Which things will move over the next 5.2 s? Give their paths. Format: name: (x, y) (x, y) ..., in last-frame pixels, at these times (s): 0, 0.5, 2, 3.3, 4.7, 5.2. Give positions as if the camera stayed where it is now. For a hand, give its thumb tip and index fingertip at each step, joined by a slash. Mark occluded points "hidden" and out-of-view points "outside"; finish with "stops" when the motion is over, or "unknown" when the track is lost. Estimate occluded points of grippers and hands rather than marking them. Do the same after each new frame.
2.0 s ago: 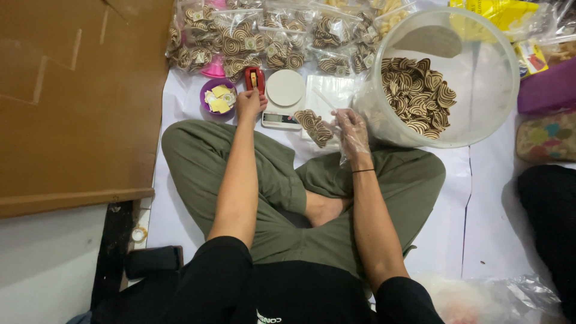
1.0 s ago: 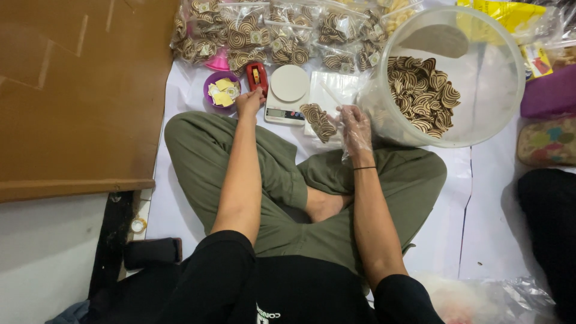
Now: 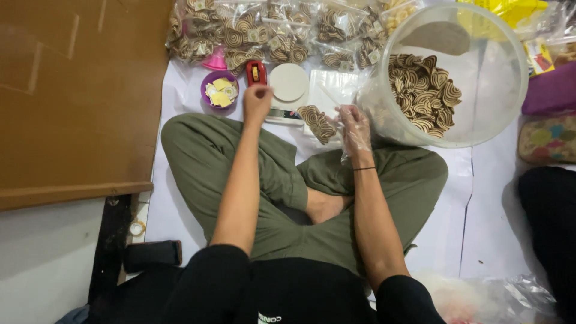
clear bag of striped spiral snacks: (318, 123) (317, 133) (322, 128) (326, 123) (282, 91) (231, 51)
left hand: (273, 92)/(271, 90) (314, 109)/(324, 108) (325, 111)/(323, 109) (323, 109)/(319, 107) (218, 55)/(218, 47) (211, 69)/(212, 65)
right hand: (340, 106)/(337, 108) (328, 109)/(324, 110) (327, 111)/(328, 114) (333, 110)/(334, 104) (293, 95)/(303, 88) (260, 48)/(261, 50)

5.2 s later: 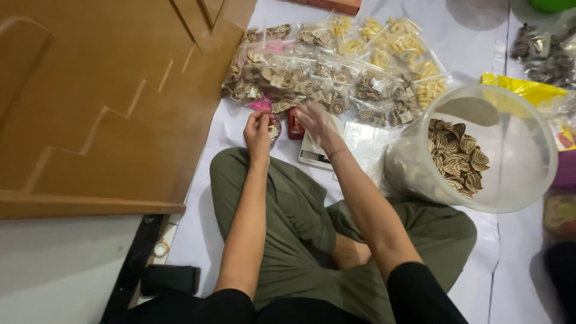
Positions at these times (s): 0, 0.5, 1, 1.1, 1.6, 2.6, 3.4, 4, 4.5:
empty clear plastic bag: hidden (363, 158) (365, 161) (364, 161) (364, 162) (364, 161) (359, 172) (357, 162) (355, 169)
left hand: (267, 114)/(267, 111) (338, 167)/(342, 159) (352, 182)/(355, 176) (354, 186)/(352, 183) (358, 181)/(358, 181) (360, 185)/(357, 183) (357, 138)/(359, 141) (345, 141)/(349, 143) (344, 140)/(344, 143)
right hand: (310, 102)/(308, 102) (356, 173)/(365, 157) (371, 182)/(367, 171) (365, 181)/(368, 178) (370, 170)/(367, 175) (372, 181)/(368, 181) (376, 161)/(371, 160) (375, 163)/(353, 155) (375, 161)/(376, 159)

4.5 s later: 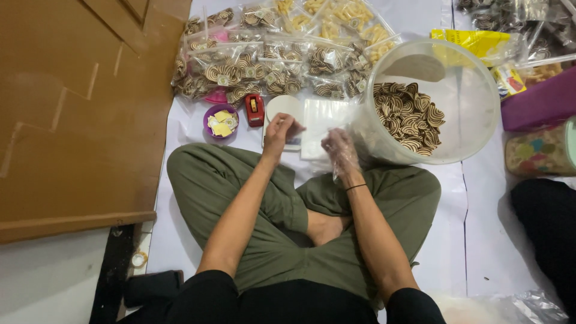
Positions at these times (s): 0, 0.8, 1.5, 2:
left hand: (292, 117)/(294, 120) (293, 116)/(288, 119) (301, 123)/(295, 126) (285, 117)/(280, 113)
right hand: (329, 133)/(331, 130) (343, 126)/(339, 124) (323, 137)/(324, 128) (330, 130)/(330, 126)

